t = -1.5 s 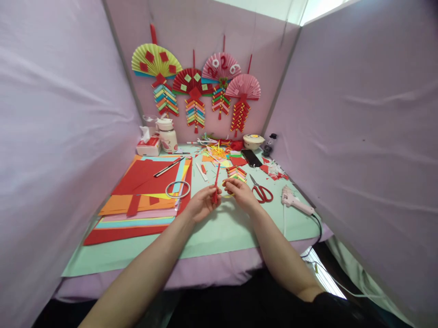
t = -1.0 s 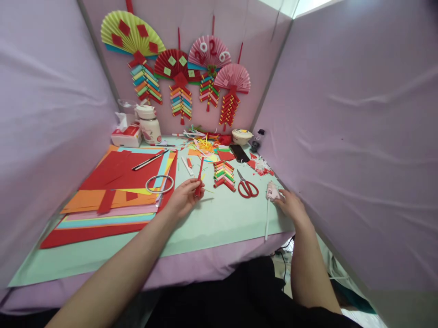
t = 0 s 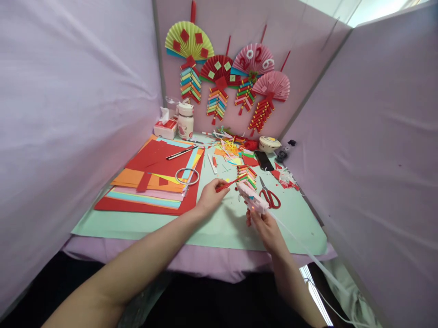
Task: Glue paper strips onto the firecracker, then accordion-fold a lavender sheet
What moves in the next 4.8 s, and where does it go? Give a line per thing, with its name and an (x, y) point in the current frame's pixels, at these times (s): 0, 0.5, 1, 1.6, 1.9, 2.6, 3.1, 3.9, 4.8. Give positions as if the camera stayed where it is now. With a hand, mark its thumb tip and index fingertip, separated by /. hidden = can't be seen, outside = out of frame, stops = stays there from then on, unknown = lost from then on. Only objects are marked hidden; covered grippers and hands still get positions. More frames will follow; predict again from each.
yellow paper strip: hidden hidden hidden hidden hidden hidden (228, 184) (232, 197) (236, 193)
right hand: (251, 211)/(248, 220) (247, 212)/(242, 213) (247, 210)/(242, 213) (247, 211)/(242, 215) (247, 211)/(242, 215) (247, 211)/(243, 215) (248, 211)/(243, 215) (249, 211)/(244, 215) (253, 210)/(247, 215)

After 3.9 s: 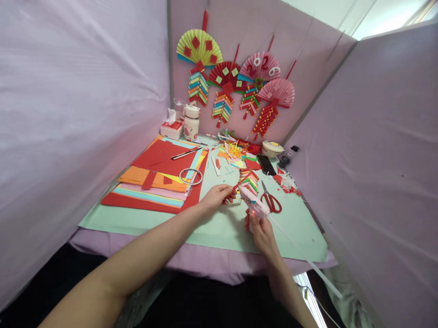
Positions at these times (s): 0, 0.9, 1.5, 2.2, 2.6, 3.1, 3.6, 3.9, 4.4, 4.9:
yellow paper strip: (234, 199) (239, 195) (239, 200) (240, 207) (240, 207) (239, 200) (240, 198) stops
pink hot glue gun: (255, 203) (259, 202) (271, 201) (256, 205) (255, 205) (258, 203) (306, 205) (298, 210) (303, 213) (303, 213)
right hand: (251, 213)/(245, 218) (255, 212)/(248, 217) (268, 213)/(256, 209) (255, 218)/(248, 220) (253, 217)/(247, 219) (255, 214)/(253, 219) (305, 213)/(306, 204) (300, 215)/(303, 206) (239, 190)/(238, 185) (250, 182)/(251, 184)

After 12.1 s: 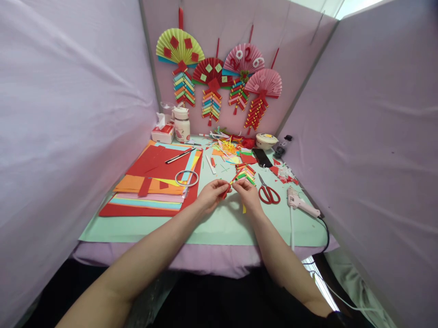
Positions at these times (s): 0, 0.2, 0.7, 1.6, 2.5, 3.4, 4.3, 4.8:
yellow paper strip: (243, 206) (243, 207) (243, 207) (231, 183) stops
left hand: (231, 185)/(228, 185) (233, 187)/(229, 185) (231, 186)/(227, 184) (231, 185)/(227, 185) (234, 190)/(230, 189) (229, 186)/(231, 187) (232, 187)/(233, 189) (234, 189)/(234, 191)

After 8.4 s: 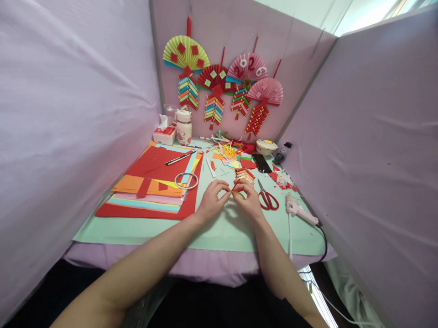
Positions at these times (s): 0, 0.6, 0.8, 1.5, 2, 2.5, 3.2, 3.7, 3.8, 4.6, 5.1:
red paper tassel: (231, 191) (232, 191) (232, 191) (231, 191) (226, 184) (231, 188) (231, 187) (231, 187) (231, 187) (225, 181) (219, 179)
yellow paper strip: (233, 192) (235, 193) (235, 193) (237, 194) (240, 186) (248, 202) (246, 210) (246, 210) (246, 210) (234, 183) (230, 173)
red-handled scissors: (266, 197) (266, 197) (266, 197) (266, 197) (266, 197) (266, 197) (266, 197) (266, 197) (266, 197) (265, 196) (248, 203)
left hand: (229, 192)/(230, 192) (229, 193)/(230, 192) (229, 193)/(230, 192) (228, 192)/(230, 192) (227, 185)/(225, 184) (231, 189)/(230, 188) (232, 191)/(233, 189) (230, 190)/(231, 189) (230, 190)/(231, 189) (226, 184)/(224, 185) (220, 179)/(217, 180)
right hand: (234, 193)/(234, 192) (233, 193)/(233, 194) (233, 193)/(233, 194) (233, 193)/(233, 192) (247, 183)/(240, 182) (235, 193)/(236, 192) (235, 194)/(234, 194) (235, 194)/(235, 194) (235, 193)/(234, 193) (265, 198)/(268, 202) (242, 211)/(250, 199)

